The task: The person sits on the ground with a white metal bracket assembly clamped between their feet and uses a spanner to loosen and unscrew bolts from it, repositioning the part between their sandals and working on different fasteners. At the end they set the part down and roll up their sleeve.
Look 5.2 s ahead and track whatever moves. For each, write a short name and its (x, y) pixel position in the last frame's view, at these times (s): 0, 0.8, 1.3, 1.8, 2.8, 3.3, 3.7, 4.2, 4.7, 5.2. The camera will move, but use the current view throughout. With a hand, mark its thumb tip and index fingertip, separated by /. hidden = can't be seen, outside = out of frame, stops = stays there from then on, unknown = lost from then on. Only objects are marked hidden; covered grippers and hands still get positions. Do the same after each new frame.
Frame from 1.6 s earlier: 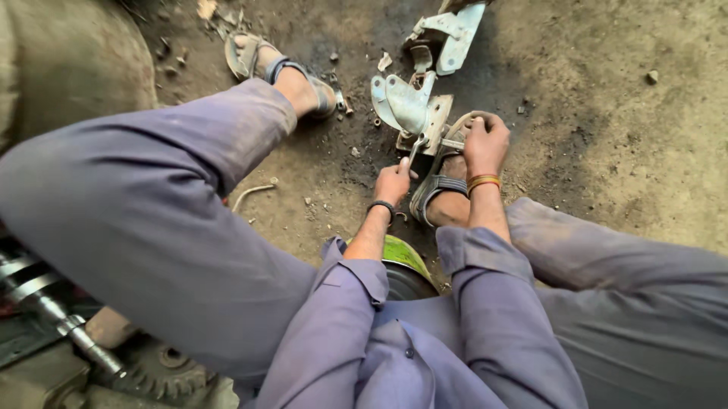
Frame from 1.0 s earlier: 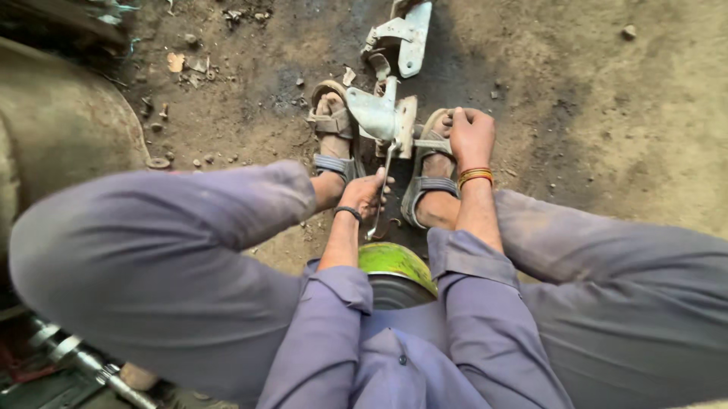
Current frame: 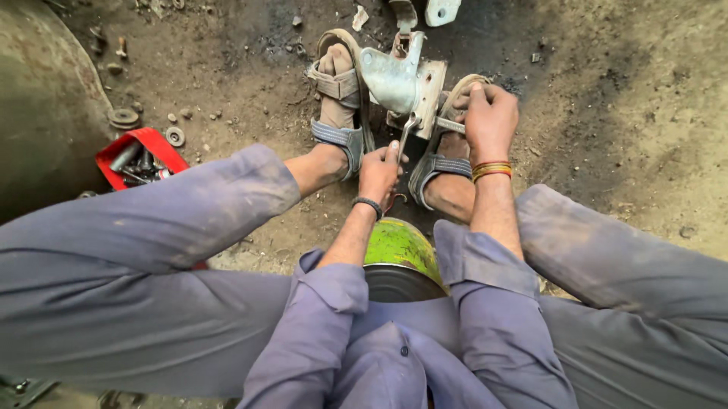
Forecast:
white metal bracket assembly: (405, 73) (405, 73) (405, 73) (405, 73) (435, 37) (444, 16) (443, 22) (442, 19) (425, 34) (409, 55)
long silver ring spanner: (399, 152) (400, 136) (405, 132) (396, 156) (425, 131) (454, 98) (457, 103) (496, 83) (473, 130) (392, 139)
short silver open-ended spanner: (455, 126) (449, 125) (450, 124) (437, 121) (489, 75) (489, 62) (489, 62) (484, 68) (471, 87) (414, 141)
left hand: (397, 143)/(405, 163) (391, 134)/(395, 156) (398, 131)/(401, 153) (387, 164)/(396, 199) (422, 131)/(413, 161) (450, 92)/(451, 132) (452, 93)/(456, 133) (538, 25)/(538, 44) (477, 104)/(478, 114) (384, 130)/(387, 152)
right hand: (477, 83)/(465, 92) (465, 88)/(459, 101) (459, 92)/(461, 105) (432, 120)/(448, 134) (583, 20)/(552, 61) (566, 6)/(547, 30) (562, 6)/(548, 31) outside/(551, 8) (480, 58)/(476, 84) (412, 128)/(404, 134)

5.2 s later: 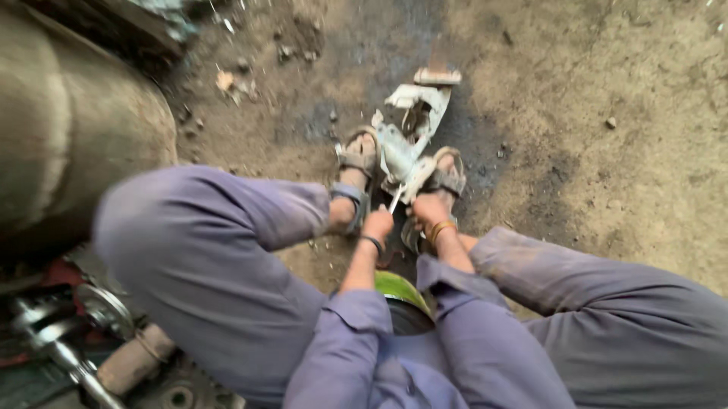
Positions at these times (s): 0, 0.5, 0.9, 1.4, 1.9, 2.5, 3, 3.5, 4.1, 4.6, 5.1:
long silver ring spanner: (392, 207) (393, 207) (387, 208) (385, 208) (389, 205) (383, 213) (388, 215) (389, 213) (391, 210) (389, 231) (394, 218)
short silver open-ended spanner: (411, 210) (424, 215) (426, 217) (427, 215) (427, 213) (426, 209) (424, 209) (426, 207) (423, 193) (417, 205) hidden
left hand: (387, 198)/(388, 218) (387, 197)/(386, 221) (383, 199)/(374, 217) (379, 200)/(377, 217) (388, 202)/(378, 221) (382, 214)/(368, 246) (384, 217)/(367, 239) (385, 216)/(373, 243) (388, 208)/(383, 231) (390, 236)/(398, 260) (397, 221)/(404, 248)
right hand: (409, 199)/(402, 204) (420, 192)/(414, 201) (424, 187)/(416, 205) (424, 186)/(418, 202) (432, 178)/(422, 200) (413, 215)/(424, 221) (415, 219)/(422, 221) (417, 212)/(427, 216) (414, 192)/(414, 198) (411, 210)/(416, 205) (400, 183)/(412, 175)

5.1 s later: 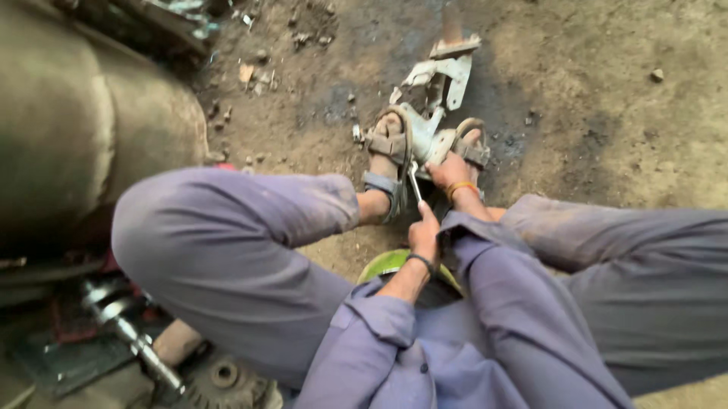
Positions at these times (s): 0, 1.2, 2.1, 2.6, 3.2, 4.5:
white metal bracket assembly: (428, 123) (422, 137) stops
long silver ring spanner: (419, 198) (419, 210) (418, 218) (442, 201) (455, 151) (475, 121)
short silver open-ended spanner: hidden (456, 205) (443, 196) hidden hidden hidden
left hand: (422, 200)/(431, 228) (411, 212)/(415, 240) (408, 208)/(406, 242) (424, 189)/(446, 195) (451, 157)/(455, 158) (430, 163)/(454, 158)
right hand: (423, 160)/(435, 153) (439, 179)/(435, 189) (436, 199)/(452, 208) (441, 199)/(452, 215) (445, 188)/(452, 193) (448, 179)/(450, 179)

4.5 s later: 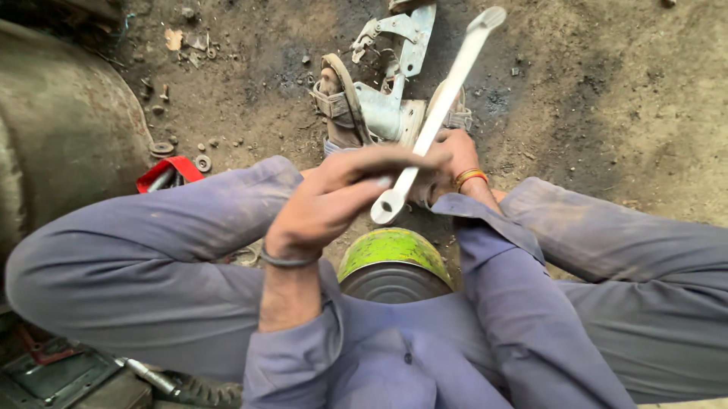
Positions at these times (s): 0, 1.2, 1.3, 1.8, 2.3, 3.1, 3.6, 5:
long silver ring spanner: (439, 111) (381, 186) (380, 187) (382, 181) (376, 186) (379, 182) (398, 191) hidden
short silver open-ended spanner: hidden (427, 154) (428, 156) (428, 154) (424, 154) (424, 150) (422, 153) (410, 170)
left hand: (387, 170)/(416, 162) (370, 195)/(372, 212) (369, 194)/(371, 211) (374, 187)/(371, 204) (377, 202)/(369, 206) (374, 188)/(369, 205) (404, 199)/(412, 220) unknown
right hand: (426, 145)/(429, 143) (432, 143)/(433, 152) (429, 147)/(431, 157) (429, 143)/(434, 151) (426, 146)/(430, 151) (423, 150)/(426, 150) (423, 151)/(426, 151) (410, 167)/(422, 167)

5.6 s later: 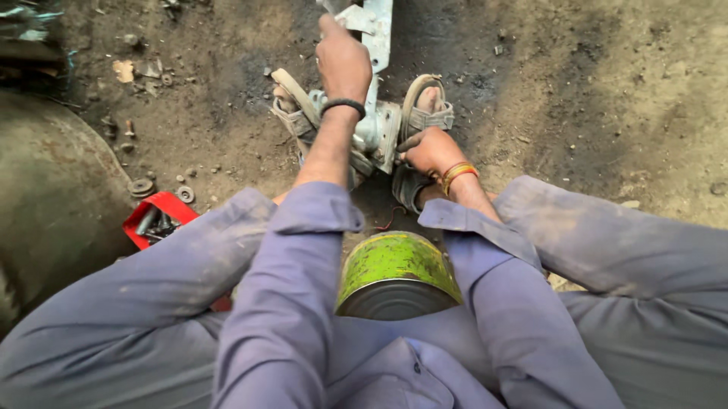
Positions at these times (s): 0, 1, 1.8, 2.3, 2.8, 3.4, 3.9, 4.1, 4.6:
long silver ring spanner: (330, 11) (359, 174) (379, 166) (379, 190) (384, 190) (386, 131) (388, 80) (389, 61) (408, 66)
short silver open-ended spanner: (403, 157) (407, 147) (409, 150) (410, 140) (408, 144) hidden hidden hidden hidden
left hand: (350, 23)/(350, 23) (353, 175)/(368, 186) (372, 164)/(379, 177) (382, 207)/(380, 227) (423, 210)/(402, 188) (484, 69)/(467, 23) outside/(402, 1) (402, 67)/(390, 77) (397, 81)/(391, 84)
right hand: (403, 156)/(400, 149) (409, 144)/(405, 137) (411, 145)/(408, 139) (408, 142)/(417, 154) (407, 144)/(415, 157) (404, 157)/(415, 164) (397, 163)/(408, 168) (404, 157)/(404, 151) (401, 149)/(397, 149)

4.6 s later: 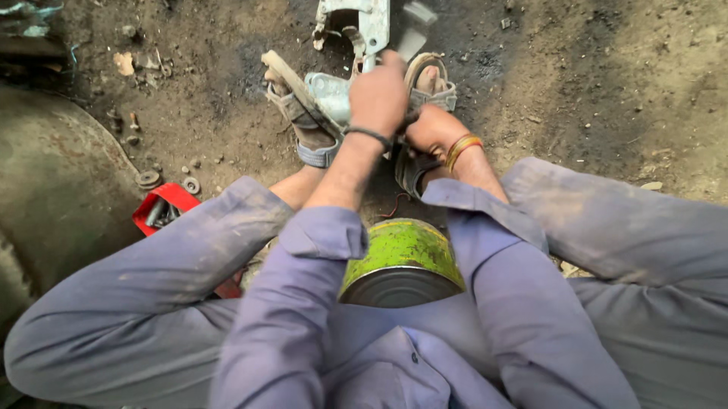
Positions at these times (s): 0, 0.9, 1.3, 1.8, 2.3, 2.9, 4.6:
long silver ring spanner: (409, 45) (412, 129) (381, 153) (376, 152) (381, 148) (389, 164) hidden
short silver open-ended spanner: hidden hidden (418, 128) (427, 123) (416, 129) (420, 122) (396, 163)
left hand: (398, 61)/(392, 65) (424, 118)/(417, 95) (367, 149)/(376, 166) (371, 143)/(380, 171) (374, 138)/(383, 168) (394, 170)/(403, 193) outside
right hand: (405, 134)/(401, 135) (419, 111)/(403, 112) (418, 119)/(411, 123) (418, 104)/(409, 110) (411, 127)/(417, 140) (420, 121)/(426, 131) (394, 164)/(409, 170)

